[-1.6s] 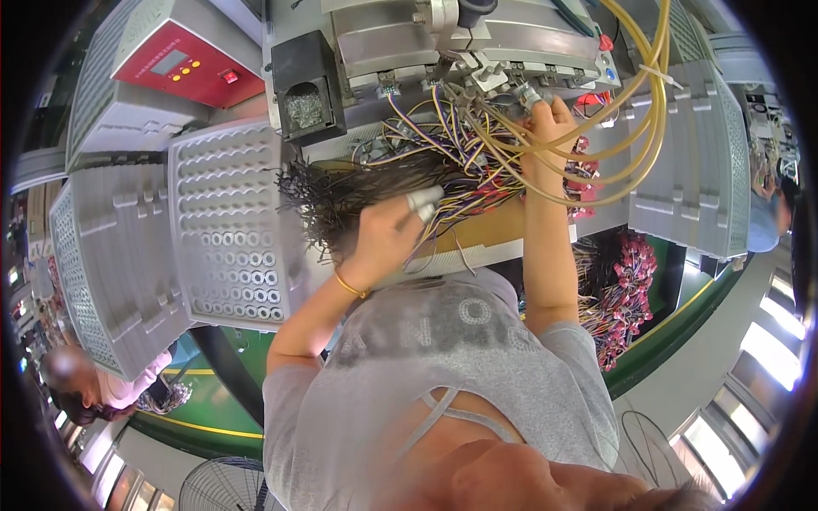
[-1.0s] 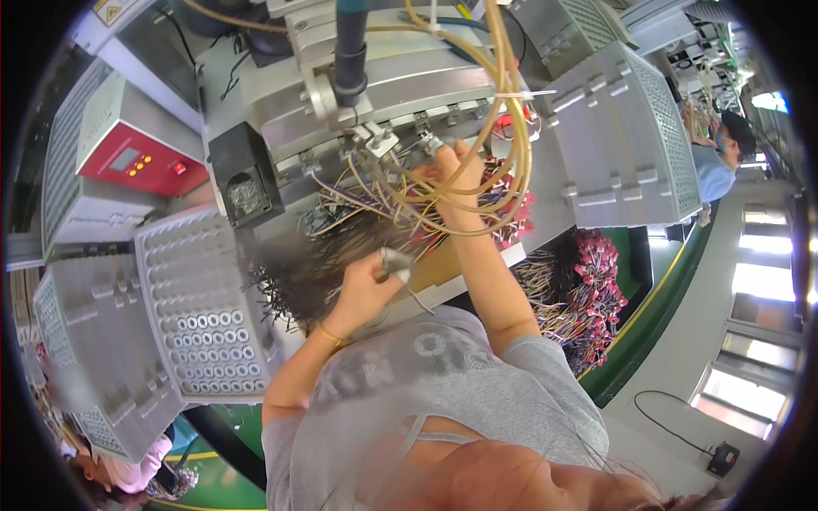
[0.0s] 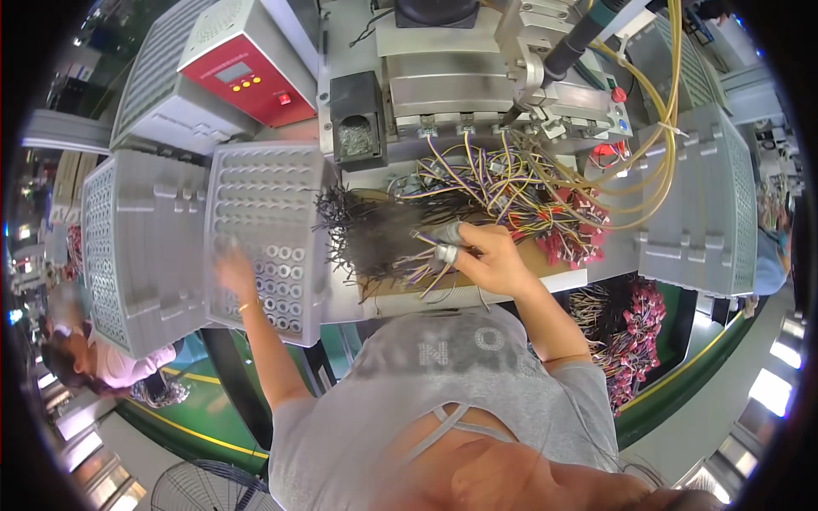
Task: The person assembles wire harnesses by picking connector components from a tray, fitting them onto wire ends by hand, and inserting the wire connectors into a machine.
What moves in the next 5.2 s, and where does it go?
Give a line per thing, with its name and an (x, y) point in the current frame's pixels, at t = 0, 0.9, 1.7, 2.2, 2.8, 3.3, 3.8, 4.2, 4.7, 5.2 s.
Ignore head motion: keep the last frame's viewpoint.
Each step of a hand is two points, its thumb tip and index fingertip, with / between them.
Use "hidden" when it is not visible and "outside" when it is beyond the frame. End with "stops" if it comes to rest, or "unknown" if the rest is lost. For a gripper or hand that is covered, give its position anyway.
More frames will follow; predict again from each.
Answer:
wire harness with small circuit board: (437, 244) (436, 224) (460, 220) (578, 173) (545, 155) stops
wire harness with small circuit board: hidden hidden hidden hidden hidden (432, 253) (462, 242) (459, 231) (468, 230) (484, 223)
round metal connector housing: hidden (388, 220) (445, 215) (573, 155) hidden hidden hidden hidden hidden hidden
round metal connector housing: hidden hidden hidden hidden hidden hidden hidden (249, 232) (444, 226) (471, 214)
left hand: (239, 247)/(227, 246) (390, 231)/(389, 201) (437, 222)/(445, 203) (467, 241)/(463, 242) (447, 229)/(449, 213) (412, 264)/(418, 241) (280, 235)/(268, 223) (260, 231)/(251, 219) (444, 241)/(444, 201) (468, 224)/(477, 203)
right hand: (444, 251)/(440, 237) (441, 228)/(443, 225) (455, 223)/(461, 225) (579, 158)/(575, 163) (561, 171)/(563, 175) (449, 259)/(434, 232) (472, 247)/(481, 246) (462, 232)/(462, 226) (466, 229)/(470, 228) (476, 223)/(481, 224)

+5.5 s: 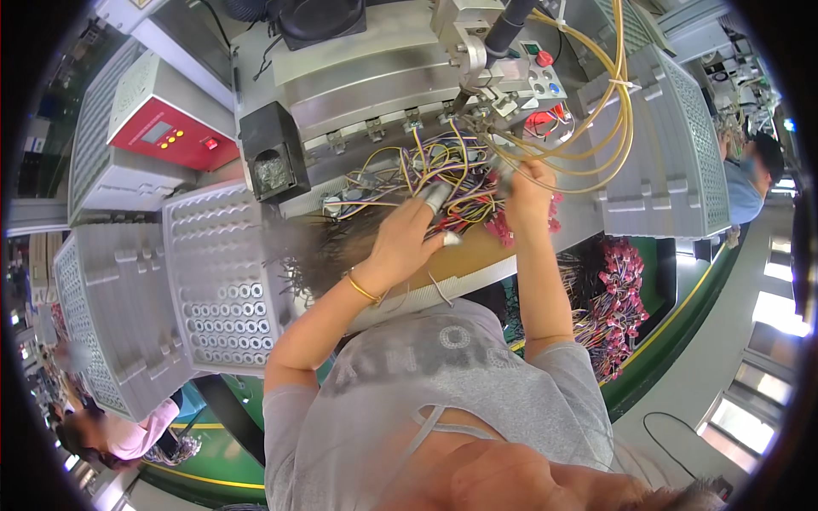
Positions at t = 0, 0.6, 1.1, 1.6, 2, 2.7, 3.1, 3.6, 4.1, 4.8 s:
wire harness with small circuit board: (506, 175) (517, 155) (497, 145) stops
wire harness with small circuit board: hidden hidden (364, 239) (313, 234) (321, 236) (329, 247) (332, 244) (366, 181) (348, 180) (341, 176)
round metal connector housing: (500, 148) (528, 128) hidden hidden hidden hidden hidden hidden hidden hidden
round metal connector housing: hidden hidden hidden hidden hidden (307, 253) (318, 241) (354, 159) (339, 153) (330, 150)
left hand: (446, 239)/(442, 186) (372, 224)/(373, 199) (347, 253)/(347, 239) (251, 252)/(239, 234) (221, 291)/(209, 285) (327, 262)/(315, 227) (326, 245)/(325, 224) (357, 253)/(363, 236) (364, 255)/(363, 242) (312, 258)/(310, 241)
right hand: (505, 164)/(502, 156) (537, 120)/(530, 125) (486, 195)/(483, 181) (332, 236)/(337, 228) (337, 240)/(341, 227) (341, 239)/(343, 233) (344, 240)/(349, 237) (375, 159)/(373, 164) (361, 155)/(360, 160) (352, 249)/(359, 246)

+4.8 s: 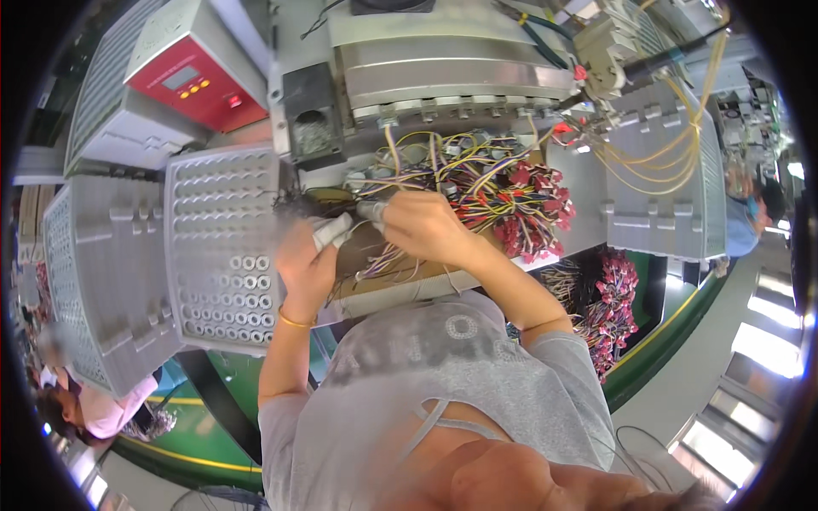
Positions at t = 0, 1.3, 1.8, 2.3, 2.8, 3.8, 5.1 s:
wire harness with small circuit board: (364, 220) (395, 215) (404, 220) (403, 213) (447, 156) (436, 149) (436, 149)
round metal connector housing: hidden (368, 215) (379, 222) (388, 206) (441, 129) (431, 119) hidden
left hand: (342, 230)/(346, 211) (377, 229)/(369, 190) (386, 236)/(381, 196) (385, 211)/(388, 179) (411, 247)/(413, 228) (267, 245)/(256, 225) (440, 234)/(441, 187)
right hand: (387, 226)/(396, 225) (396, 210)/(409, 213) (403, 216)/(411, 215) (398, 203)/(392, 200) (446, 131)/(452, 143) (450, 194)/(448, 184) (464, 237)/(483, 234)

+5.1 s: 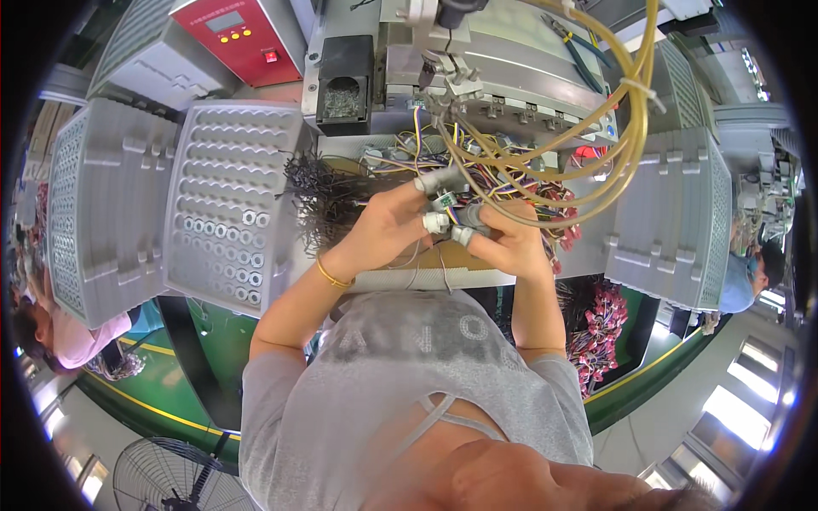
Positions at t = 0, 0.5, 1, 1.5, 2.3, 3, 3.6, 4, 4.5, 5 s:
wire harness with small circuit board: (456, 217) (437, 216) (418, 176) (423, 180) (415, 201) stops
wire harness with small circuit board: hidden hidden hidden hidden hidden hidden hidden (526, 178) (522, 175) (475, 235)
round metal connector housing: (442, 203) (426, 201) (391, 159) (402, 161) (394, 198) stops
left hand: (440, 222)/(451, 177) (420, 217)/(435, 179) (397, 172)/(398, 136) (410, 175)/(416, 141) (301, 241)/(334, 243) (379, 479)/(300, 414) (299, 236)/(349, 319) (323, 223)/(371, 273) (359, 223)/(397, 272) (446, 276)/(445, 220)
right hand: (464, 231)/(484, 231) (443, 230)/(459, 228) (442, 220)/(435, 199) (503, 205)/(502, 192) (602, 137)/(608, 121) (522, 186)/(530, 174) (528, 174)/(530, 168) (530, 181)/(540, 178) (522, 187)/(517, 170) (500, 196)/(483, 171)

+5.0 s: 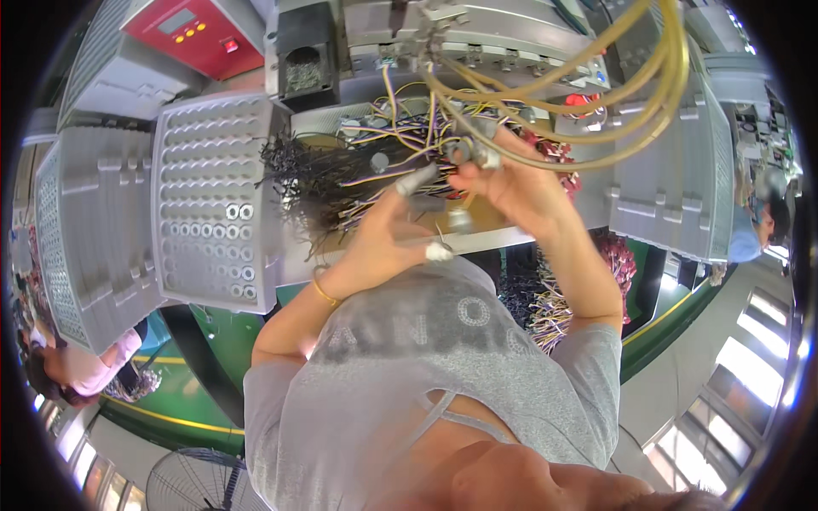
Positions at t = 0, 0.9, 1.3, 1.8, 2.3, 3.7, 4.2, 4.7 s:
wire harness with small circuit board: (469, 195) (428, 201) (391, 165) (397, 95) (412, 85) (417, 84) (372, 128) (355, 146)
left hand: (442, 244)/(434, 184) (406, 217)/(393, 163) (355, 162)/(350, 126) (366, 78)/(370, 49) (378, 65)/(375, 26) (380, 62)/(378, 32) (349, 120)/(339, 80) (325, 159)/(331, 141)
right hand: (491, 150)/(470, 126) (465, 163)/(445, 139) (426, 173)/(417, 153) (429, 123)/(417, 117) (439, 117)/(427, 114) (448, 118)/(433, 108) (465, 221)/(466, 180) unknown

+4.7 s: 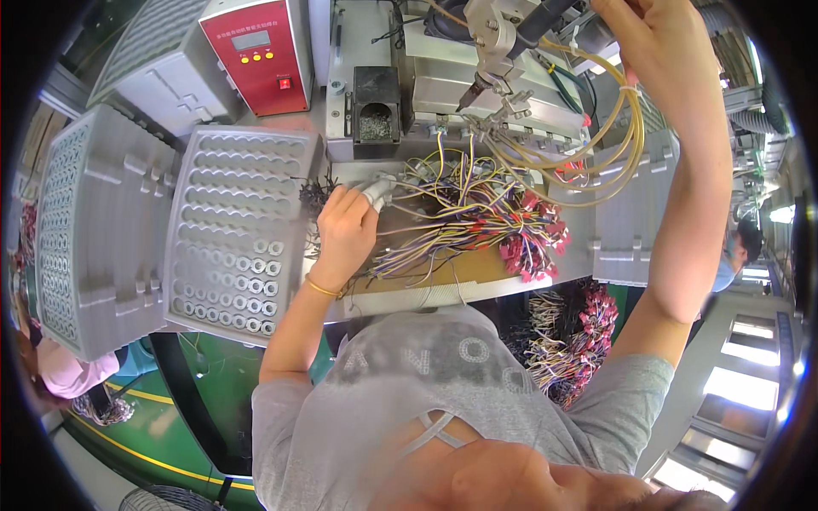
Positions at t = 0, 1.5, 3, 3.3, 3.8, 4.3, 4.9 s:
wire harness with small circuit board: hidden (414, 224) (446, 243) (447, 244) (450, 248) (453, 246) (450, 239)
round metal connector housing: hidden (252, 247) (429, 243) (430, 244) (433, 246) (435, 248) (439, 231)
left hand: (369, 204)/(379, 189) (267, 246)/(251, 233) (425, 258)/(429, 222) (426, 257)/(429, 222) unknown
right hand: outside/(639, 33) (430, 228)/(422, 218) (448, 242)/(455, 241) (448, 243)/(456, 242) (451, 245)/(457, 244) (455, 246)/(458, 244) (446, 235)/(438, 227)

